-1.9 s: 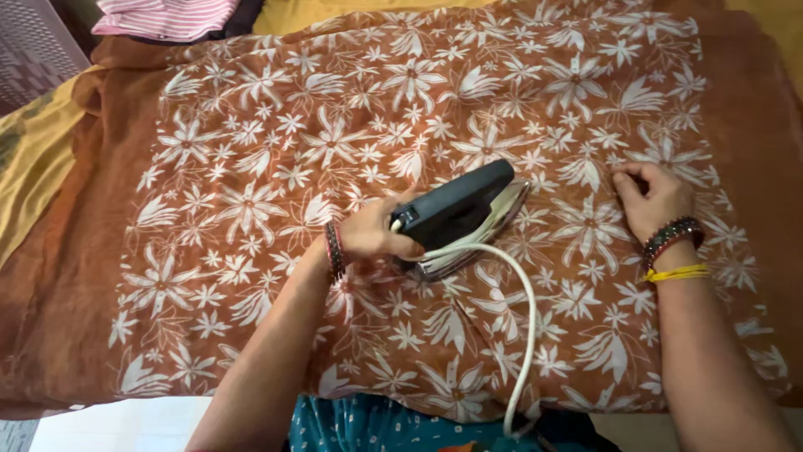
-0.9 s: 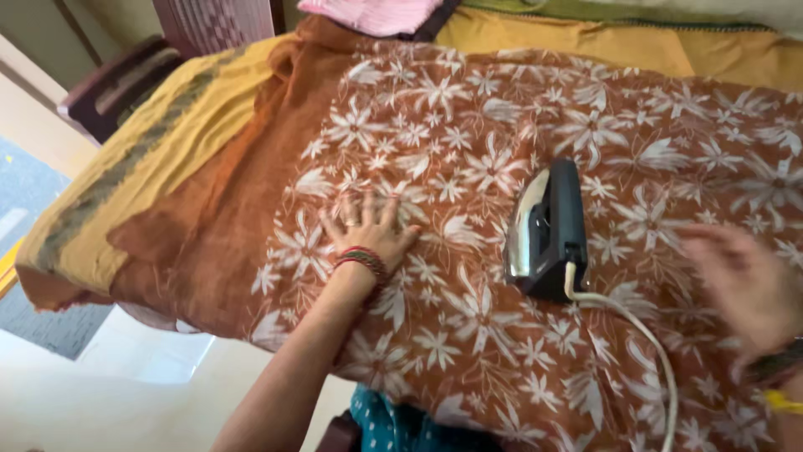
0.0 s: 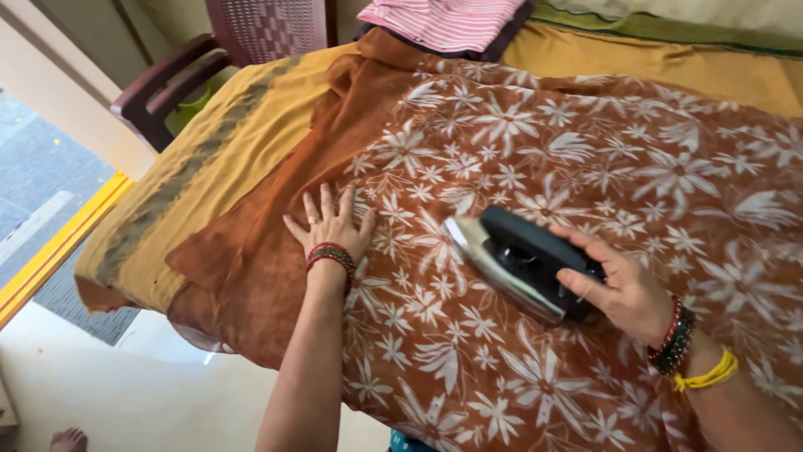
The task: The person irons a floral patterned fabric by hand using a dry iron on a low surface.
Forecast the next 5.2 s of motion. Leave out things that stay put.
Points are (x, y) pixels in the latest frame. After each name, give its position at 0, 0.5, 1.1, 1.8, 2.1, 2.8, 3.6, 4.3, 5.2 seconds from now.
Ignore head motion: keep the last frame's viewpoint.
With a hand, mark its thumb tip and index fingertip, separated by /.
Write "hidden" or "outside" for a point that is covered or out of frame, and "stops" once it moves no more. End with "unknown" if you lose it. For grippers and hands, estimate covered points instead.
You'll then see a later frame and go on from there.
black and chrome dry iron: (521, 261) (441, 221) (406, 196) (445, 233) (439, 205) (489, 246) (568, 296) (592, 306) outside
left hand: (374, 214)/(349, 185) (371, 215)/(346, 185) (433, 240)/(377, 191) (421, 257)/(419, 224) (446, 227)/(420, 208) (460, 271)/(456, 236) (510, 257)/(516, 256) (510, 271)/(506, 232) (531, 271)/(533, 230)
right hand: (565, 270)/(562, 226) (461, 222)/(464, 182) (581, 300)/(583, 268) (586, 313)/(591, 280) (585, 312)/(586, 277) (578, 314)/(585, 278) (646, 296)/(654, 250) (571, 362)/(571, 315) outside

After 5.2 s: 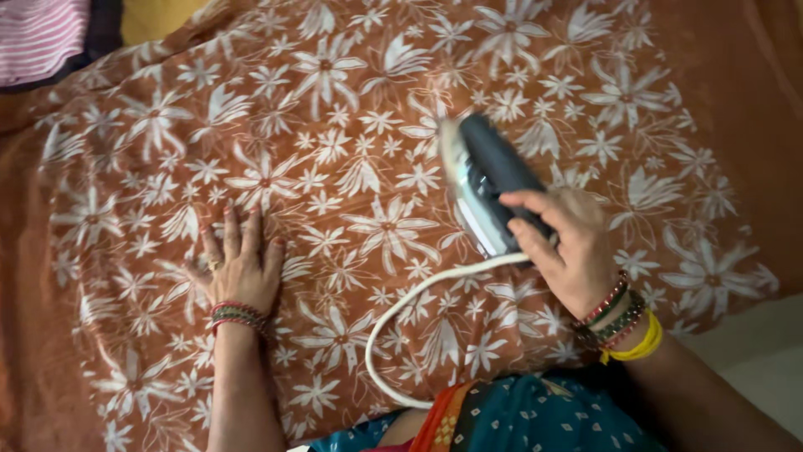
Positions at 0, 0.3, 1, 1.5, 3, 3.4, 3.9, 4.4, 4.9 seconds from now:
black and chrome dry iron: (493, 188) (505, 191) (612, 120) (691, 80) (386, 217) (394, 202) (298, 226) (288, 219) (321, 240)
left hand: (280, 243)/(255, 207) (278, 241)/(252, 208) (276, 240)/(251, 208) (277, 240)/(253, 206) (400, 271)/(349, 210) (422, 251)/(370, 183) (334, 259)/(264, 229) (317, 254)/(259, 220) (242, 297)/(288, 229)
right hand: (515, 222)/(512, 198) (532, 230)/(538, 178) (641, 150)/(665, 107) (712, 101)/(748, 54) (456, 189)/(461, 160) (460, 196)/(454, 161) (462, 196)/(456, 161) (461, 196)/(456, 159) (462, 182)/(458, 151)

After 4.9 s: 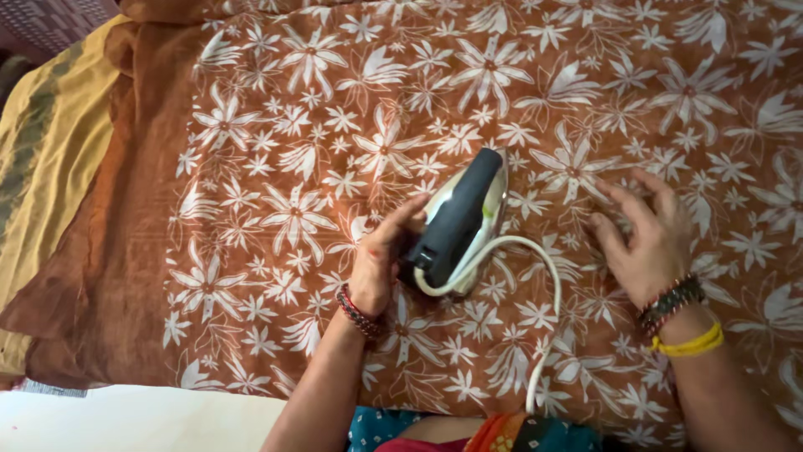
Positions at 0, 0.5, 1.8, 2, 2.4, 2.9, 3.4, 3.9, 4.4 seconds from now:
black and chrome dry iron: (458, 222) (457, 231) (450, 189) (466, 204) (484, 191) (504, 150) (548, 208) (531, 193) (440, 190)
left hand: (371, 246)/(419, 200) (416, 235)/(409, 210) (416, 234)/(398, 177) (420, 250)/(418, 200) (453, 225)/(448, 178) (491, 185)/(467, 167) (473, 210)/(462, 177) (306, 173)/(284, 145) (307, 170)/(279, 146)
right hand: (594, 217)/(603, 185) (449, 317)/(467, 244) (570, 149)/(567, 137) (612, 134)/(610, 126) (650, 127)/(636, 122) (721, 111)/(700, 105) (675, 123)/(672, 111) (526, 213)/(563, 132) (463, 186)/(461, 145)

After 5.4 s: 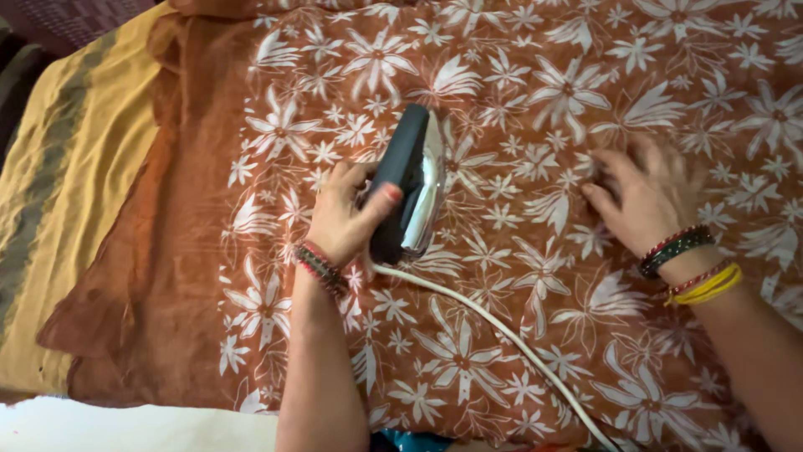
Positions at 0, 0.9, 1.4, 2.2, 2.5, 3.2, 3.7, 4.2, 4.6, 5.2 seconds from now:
black and chrome dry iron: (406, 185) (478, 185) (494, 215) (484, 209) (489, 177) (685, 201) (795, 203) (758, 209) (774, 203) outside
left hand: (392, 196)/(374, 171) (436, 206)/(443, 171) (439, 204)/(420, 157) (431, 201)/(414, 154) (432, 201)/(414, 156) (423, 196)/(406, 153) (418, 187)/(403, 149) (663, 256)/(676, 186) (801, 270)/(776, 194) outside
right hand: (583, 189)/(592, 155) (610, 189)/(628, 149) (627, 197)/(646, 148) (490, 273)/(488, 205) (473, 212)/(469, 190) (676, 227)/(700, 191) outside outside outside outside

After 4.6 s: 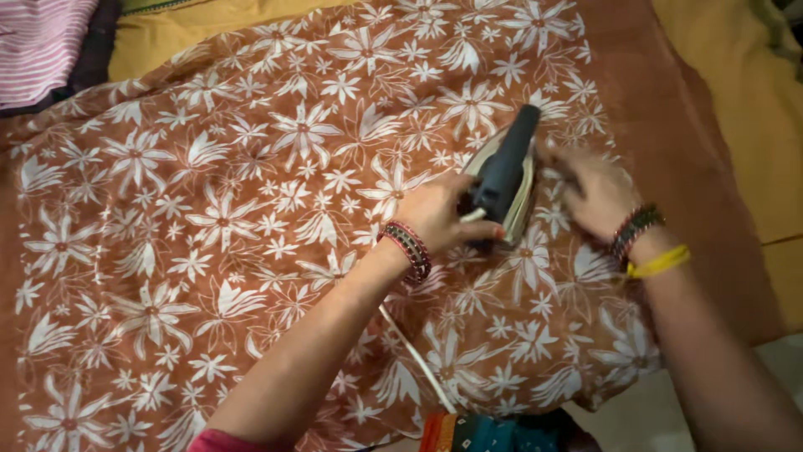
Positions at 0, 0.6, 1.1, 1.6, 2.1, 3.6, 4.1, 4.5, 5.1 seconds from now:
black and chrome dry iron: (501, 176) (568, 213) (578, 171) (577, 164) (539, 145) (276, 224) (261, 268) (143, 274) (143, 274)
left hand: (501, 228)/(478, 173) (546, 251)/(546, 207) (508, 221)/(486, 175) (237, 267)/(192, 241) (135, 320)/(73, 303) (329, 240)/(266, 206) (274, 303)/(268, 247) (178, 300)/(164, 281) outside
right hand: (564, 188)/(563, 143) (623, 141)/(634, 115) (641, 128)/(638, 115) (574, 159)/(604, 105) (561, 139)/(578, 102) (417, 185)/(411, 178) (417, 186)/(413, 180) (418, 178)/(417, 176) (352, 239)/(344, 210)

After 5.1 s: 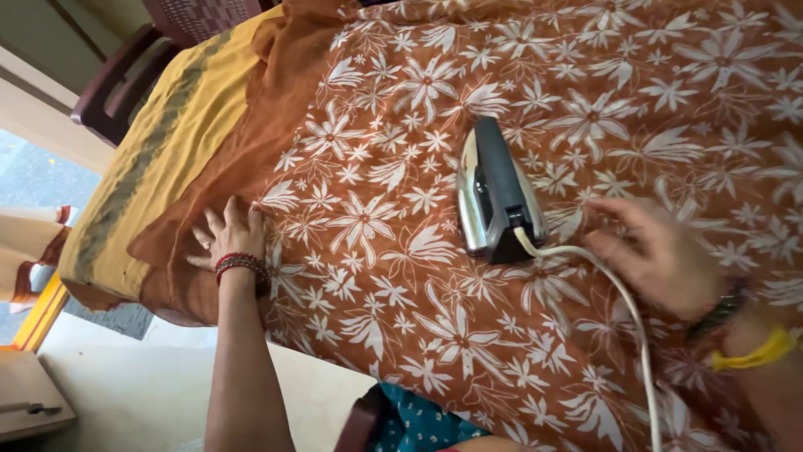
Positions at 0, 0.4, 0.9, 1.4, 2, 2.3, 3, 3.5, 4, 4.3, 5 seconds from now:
black and chrome dry iron: (497, 192) (438, 195) (397, 188) (335, 194) (374, 211) (395, 195) (398, 180) (434, 209) (518, 215) (511, 216) (536, 201)
left hand: (258, 210)/(229, 199) (269, 194)/(244, 182) (418, 222)/(386, 177) (325, 217)/(308, 173) (328, 229)/(334, 183) (383, 214)/(368, 173) (356, 191)/(348, 168) (356, 190)/(349, 165) (353, 187)/(347, 164) (379, 186)/(363, 152) (546, 229)/(519, 179)
right hand: (594, 242)/(595, 209) (471, 271)/(463, 218) (520, 213)/(527, 174) (518, 212)/(523, 171) (515, 205)/(522, 166) (515, 203)/(521, 163) (441, 197)/(447, 150) (401, 275)/(406, 236) (491, 274)/(511, 205) (608, 268)/(629, 222) (625, 260)/(642, 219)

